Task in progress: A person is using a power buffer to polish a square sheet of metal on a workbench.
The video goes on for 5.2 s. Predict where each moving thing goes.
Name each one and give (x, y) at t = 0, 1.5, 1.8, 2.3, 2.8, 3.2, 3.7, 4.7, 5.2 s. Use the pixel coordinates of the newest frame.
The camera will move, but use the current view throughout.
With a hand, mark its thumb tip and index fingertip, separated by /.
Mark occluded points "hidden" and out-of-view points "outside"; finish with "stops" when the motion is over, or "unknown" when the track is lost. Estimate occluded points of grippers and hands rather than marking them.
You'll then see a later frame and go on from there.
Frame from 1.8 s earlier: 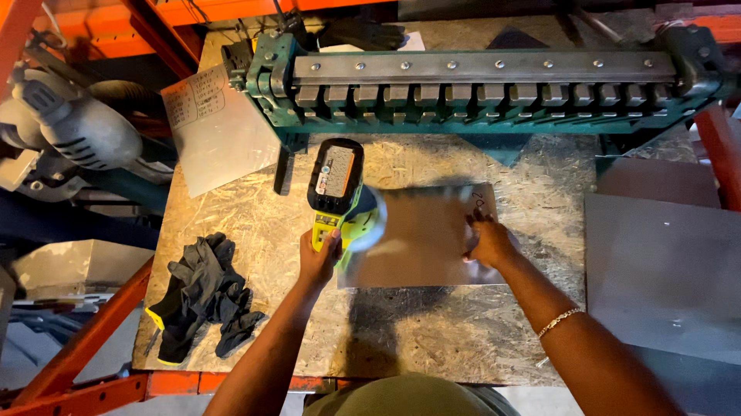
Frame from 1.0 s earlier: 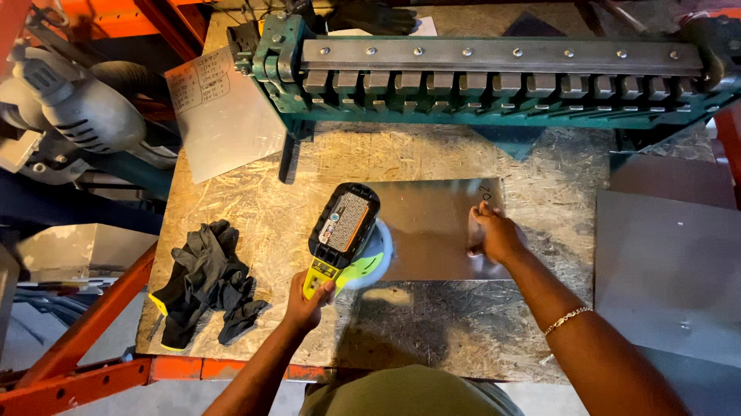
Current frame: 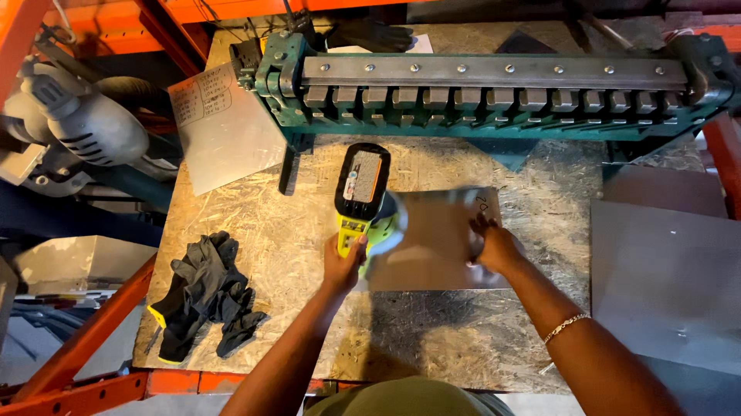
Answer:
yellow-green cordless power buffer: (366, 208) (364, 212) (384, 198) (406, 240) (390, 250) (358, 208) (376, 200) (354, 205) (386, 210)
left hand: (365, 235)/(362, 251) (366, 243)/(362, 259) (389, 224)/(385, 239) (399, 274)/(391, 290) (393, 290)/(384, 303) (359, 238)/(357, 253) (381, 231)/(377, 243) (359, 235)/(358, 250) (391, 241)/(386, 253)

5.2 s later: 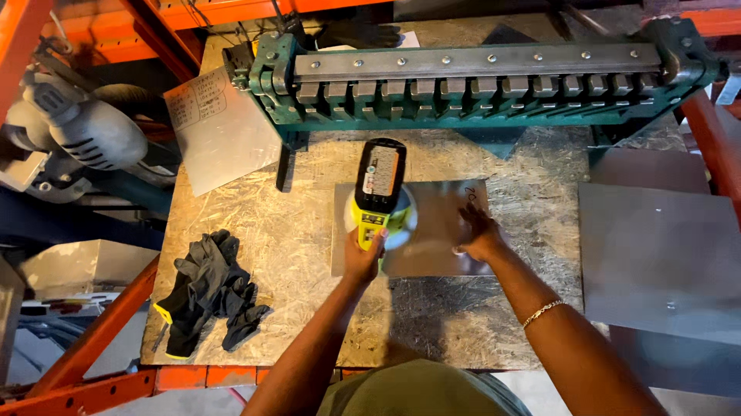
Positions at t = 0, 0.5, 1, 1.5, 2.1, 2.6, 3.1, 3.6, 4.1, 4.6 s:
yellow-green cordless power buffer: (380, 199) (392, 205) (349, 210) (366, 214) (404, 220) (348, 229) (364, 233) (411, 227) (389, 194) (343, 183)
left hand: (386, 228)/(382, 240) (395, 240)/(390, 248) (359, 238)/(356, 251) (371, 247)/(366, 258) (409, 255)/(402, 264) (347, 263)/(344, 277) (361, 267)/(356, 280) (411, 265)/(401, 275) (395, 226)/(390, 237) (347, 210)/(347, 224)

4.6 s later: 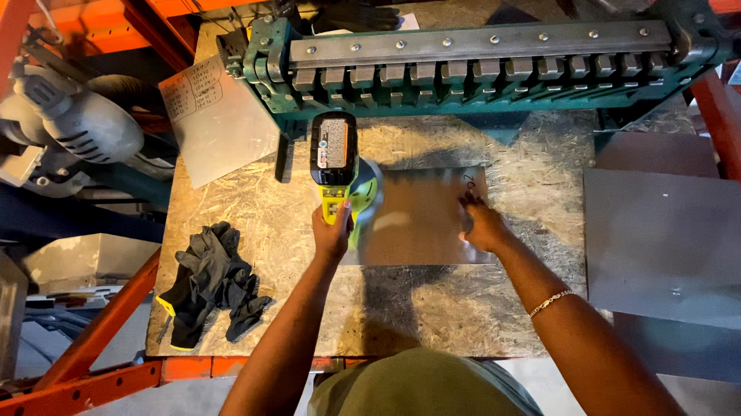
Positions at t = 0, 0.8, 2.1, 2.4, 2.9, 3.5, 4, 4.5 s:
yellow-green cordless power buffer: (342, 173) (424, 160) (477, 214) (479, 236) (454, 179) (459, 225) (434, 224) (414, 174)
left hand: (346, 201)/(346, 215) (439, 189)/(436, 199) (366, 259)/(354, 228) stops
right hand: (455, 233)/(460, 206) (464, 254)/(465, 228) (483, 251)/(487, 255) (480, 281)/(480, 298) (449, 202)/(464, 213) (458, 261)/(464, 271) (432, 262)/(439, 274) (409, 199)/(417, 229)

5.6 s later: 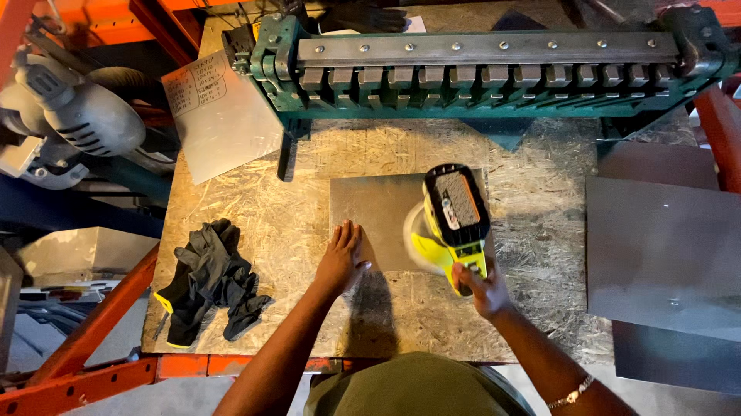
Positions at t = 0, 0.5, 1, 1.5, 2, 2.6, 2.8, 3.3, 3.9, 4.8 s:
yellow-green cordless power buffer: (449, 225) (415, 182) (359, 179) (350, 174) (426, 183) (466, 193) (447, 187) (364, 177) (371, 188) (481, 202)
left hand: (367, 265)/(357, 227) (370, 265)/(358, 226) (367, 269)/(358, 250) (366, 269)/(359, 261) (366, 268)/(360, 262) (367, 270)/(362, 264) (367, 269)/(362, 264) (364, 269)/(360, 258) (377, 280)/(361, 263) (377, 288)/(364, 262)
right hand: (453, 265)/(457, 269) (412, 209)/(421, 229) (352, 209)/(368, 217) (343, 205)/(358, 230) (427, 213)/(444, 216) (466, 221)/(474, 231) (446, 213)/(454, 221) (362, 208)/(377, 222) (379, 224)/(392, 236) (483, 231)/(493, 244)

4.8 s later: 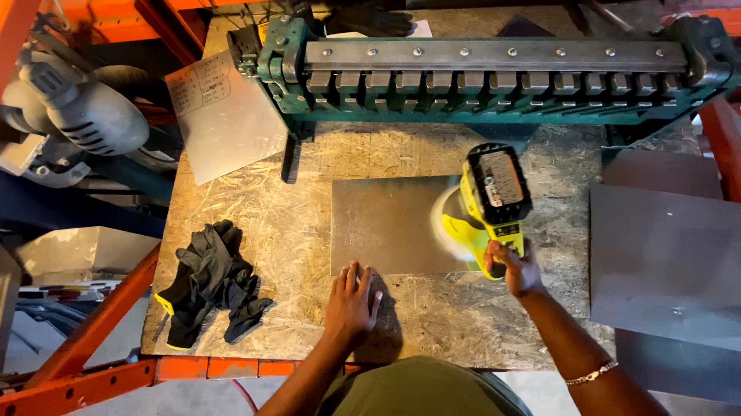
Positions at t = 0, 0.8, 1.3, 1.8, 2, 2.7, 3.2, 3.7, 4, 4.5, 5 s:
yellow-green cordless power buffer: (486, 209) (366, 203) (357, 211) (448, 202) (474, 203) (459, 230) (401, 211) (360, 200) (383, 192) (457, 190) (457, 190)
left hand: (379, 294)/(367, 268) (384, 300)/(370, 271) (384, 301)/(368, 273) (386, 301)/(370, 275) (388, 301)/(370, 275) (389, 305)/(370, 276) (389, 306)/(370, 275) (387, 303)/(369, 274) (388, 307)/(370, 274) stops
right hand: (488, 238)/(497, 252) (374, 239)/(384, 253) (361, 244)/(376, 255) (451, 228)/(455, 235) (472, 232)/(479, 245) (462, 267)/(463, 276) (404, 250)/(413, 263) (363, 239)/(369, 244) (390, 229)/(391, 230) (459, 222)/(458, 237) (450, 221)/(463, 204)

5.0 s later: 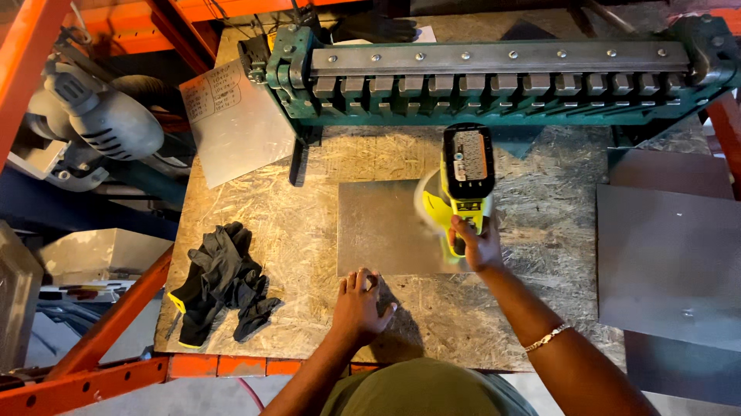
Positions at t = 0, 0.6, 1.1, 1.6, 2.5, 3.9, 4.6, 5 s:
yellow-green cordless power buffer: (460, 188) (387, 197) (369, 191) (375, 202) (403, 224) (342, 209) (345, 236) (349, 190)
left hand: (395, 306)/(376, 274) (394, 308)/(375, 276) (349, 256)/(346, 248) (373, 228)/(359, 221) (395, 256)/(390, 256) (334, 234)/(333, 240) (336, 266)/(340, 279) (345, 214)/(349, 228)
right hand: (453, 219)/(465, 202) (383, 235)/(388, 240) (346, 222)/(357, 242) (382, 265)/(402, 242) (469, 244)/(458, 218) (455, 253)/(460, 218) (457, 257)/(465, 226) (455, 259)/(461, 233)

